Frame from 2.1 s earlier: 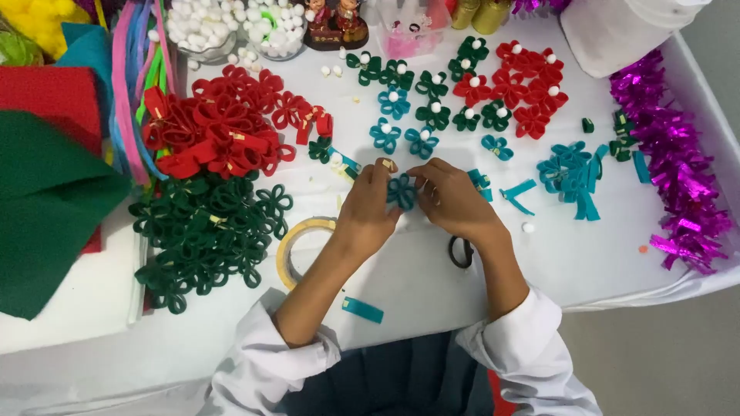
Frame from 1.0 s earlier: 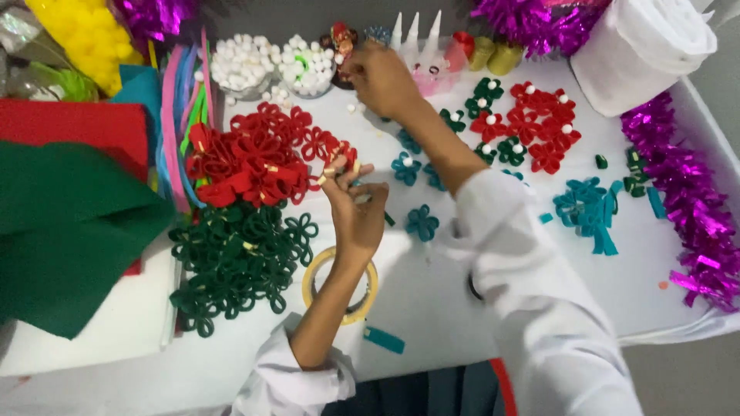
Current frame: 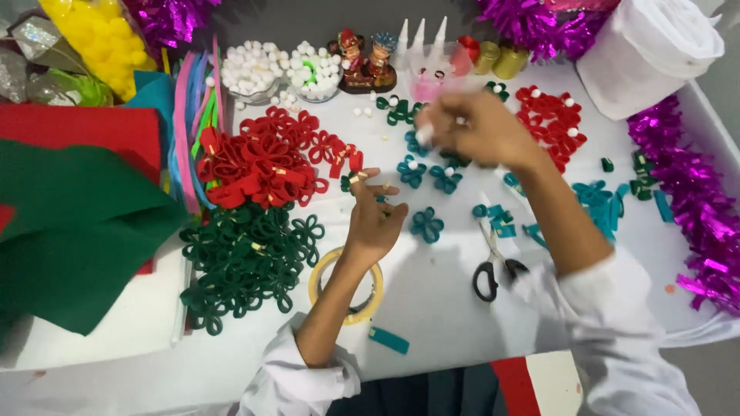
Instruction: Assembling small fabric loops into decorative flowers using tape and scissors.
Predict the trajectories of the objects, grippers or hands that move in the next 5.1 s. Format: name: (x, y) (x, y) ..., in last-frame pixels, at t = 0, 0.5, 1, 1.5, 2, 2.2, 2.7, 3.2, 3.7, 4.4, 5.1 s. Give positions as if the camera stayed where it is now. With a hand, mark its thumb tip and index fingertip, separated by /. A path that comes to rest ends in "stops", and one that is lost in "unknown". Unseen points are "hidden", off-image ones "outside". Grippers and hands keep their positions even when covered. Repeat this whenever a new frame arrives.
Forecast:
white pom-pom: (424, 135) (433, 224) stops
left hand: (400, 205)/(377, 172) (408, 206)/(375, 175) (404, 205)/(379, 173) (408, 202)/(379, 173) (425, 231)/(432, 190) (433, 245)/(443, 200) stops
right hand: (434, 143)/(433, 136) (441, 231)/(435, 222) (443, 250)/(427, 212) (440, 247)/(421, 218) (466, 240)/(453, 223) (458, 238)/(442, 227) (451, 235)/(442, 231) (445, 231)/(443, 227) (444, 234)/(440, 226) (441, 225)/(439, 228) (442, 236)/(447, 242)

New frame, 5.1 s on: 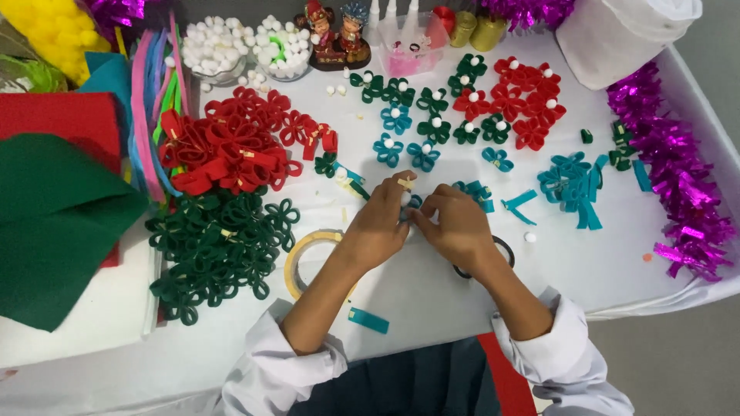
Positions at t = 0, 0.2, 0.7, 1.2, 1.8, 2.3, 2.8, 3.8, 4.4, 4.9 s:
left hand: (406, 225)/(415, 174) (409, 227)/(415, 173) (403, 221)/(411, 175) (402, 218)/(412, 176) (404, 216)/(411, 175) (403, 215)/(412, 177) (405, 212)/(410, 175) (397, 205)/(403, 179) (394, 198)/(396, 176) (366, 172)/(342, 144)
right hand: (416, 213)/(422, 219) (415, 211)/(419, 215) (416, 213)/(418, 211) (418, 215)/(419, 214) (416, 209)/(416, 209) (414, 206)/(419, 205) (414, 205)/(413, 208) (419, 220)/(415, 196) (411, 220)/(411, 184) (396, 221)/(404, 189)

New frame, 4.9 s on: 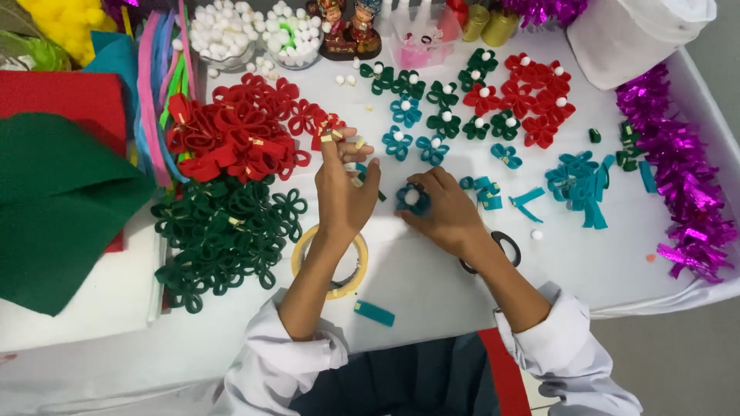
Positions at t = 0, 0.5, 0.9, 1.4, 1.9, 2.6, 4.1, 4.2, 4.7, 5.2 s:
teal felt flower: (413, 199) (408, 200) (404, 195) (383, 157) (368, 108) stops
white pom-pom: (412, 196) (407, 199) (403, 193) (381, 156) (366, 105) stops
left hand: (377, 163)/(354, 134) (389, 211)/(397, 158) (385, 208)/(396, 154) (372, 176)/(369, 118) (354, 118)/(358, 71) (354, 122)/(351, 76) (366, 127)/(356, 79) stops
right hand: (403, 214)/(412, 183) (416, 218)/(414, 185) (416, 212)/(410, 183) (396, 171)/(386, 141) (379, 121)/(371, 99) (375, 105)/(368, 97) (392, 106)/(387, 95) (391, 105)/(387, 96) (389, 106)/(385, 102) (386, 105)/(388, 104)

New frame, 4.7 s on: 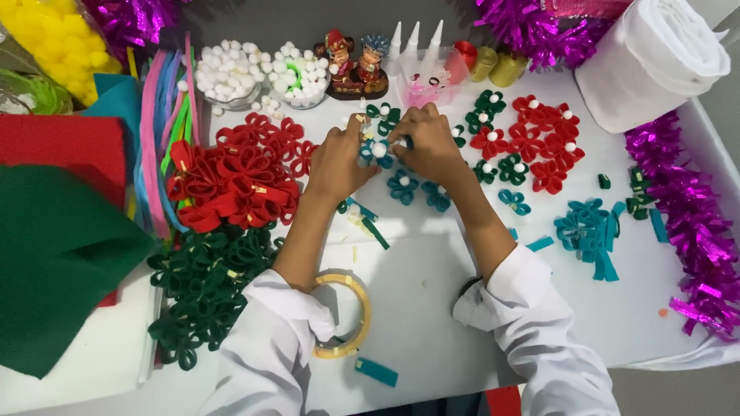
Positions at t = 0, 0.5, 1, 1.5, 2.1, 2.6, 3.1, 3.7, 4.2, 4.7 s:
small piece of yellow tape: hidden hidden hidden (376, 152) (394, 225) (393, 230) (387, 234) (383, 235) hidden hidden
left hand: (375, 172)/(362, 121) (376, 172)/(361, 123) (363, 139)/(355, 115) (374, 166)/(374, 126) (391, 243)/(392, 196) (391, 236)/(391, 198) (382, 229)/(391, 212) (381, 230)/(384, 210) (382, 240)/(384, 216) (382, 249)/(384, 206)
right hand: (396, 148)/(392, 145) (393, 147)/(394, 146) (418, 115)/(414, 114) (445, 166)/(429, 148) (397, 220)/(394, 218) (394, 224)/(386, 229) (393, 234)/(384, 228) (386, 237)/(377, 234) (385, 242)/(381, 242) (387, 247)/(384, 249)

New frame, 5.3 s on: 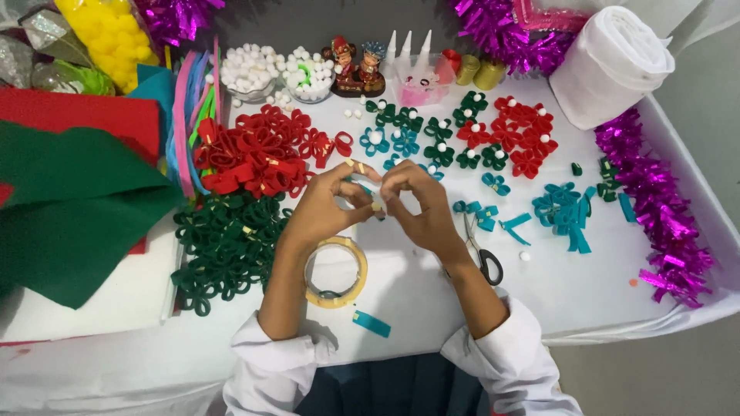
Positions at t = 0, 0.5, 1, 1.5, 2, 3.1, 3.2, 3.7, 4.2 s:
small piece of yellow tape: (377, 207) (375, 206) (373, 206) (372, 205) (373, 207) (457, 158) (435, 168) (379, 181) (374, 172)
left hand: (378, 216)/(381, 182) (376, 199)/(379, 168) (376, 211)/(382, 173) (370, 213)/(376, 176) (373, 215)/(378, 177) (378, 228)/(388, 189) (382, 232)/(398, 192) (383, 227)/(399, 177) (384, 214)/(393, 169)
right hand: (382, 189)/(379, 192) (384, 195)/(372, 188) (382, 204)/(378, 202) (376, 202)/(373, 205) (378, 199)/(373, 205) (455, 152)/(448, 159) (435, 164)/(426, 161) (396, 178)/(395, 177) (401, 172)/(404, 177)

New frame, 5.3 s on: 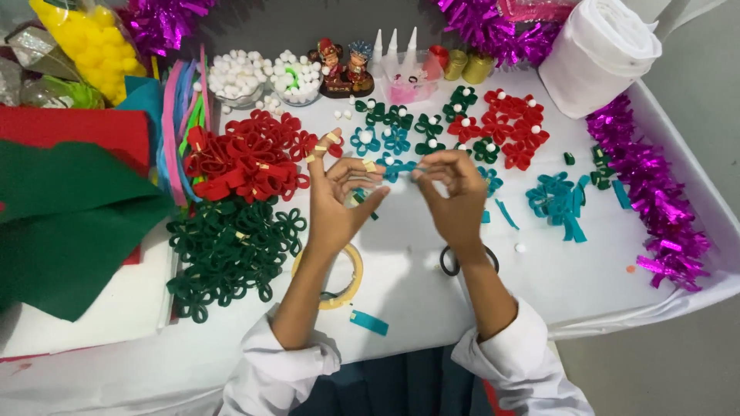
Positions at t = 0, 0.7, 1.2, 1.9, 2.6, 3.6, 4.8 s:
teal felt strip: (400, 169) (386, 180) (383, 180) (377, 180) (379, 186) (391, 225) (378, 184)
small piece of yellow tape: (333, 138) (335, 140) (335, 142) (331, 145) (340, 144) (384, 185) (339, 159)
left hand: (390, 191)/(335, 135) (391, 193)/(341, 141) (385, 185)/(340, 141) (374, 181)/(333, 142) (377, 191)/(337, 142) (391, 226)/(403, 186) (383, 190)/(366, 165)
right hand: (417, 172)/(426, 158) (394, 184)/(398, 170) (394, 183)/(396, 169) (396, 189)/(396, 191) (383, 213)/(381, 207) (402, 177)/(393, 169) (390, 186)/(389, 182)

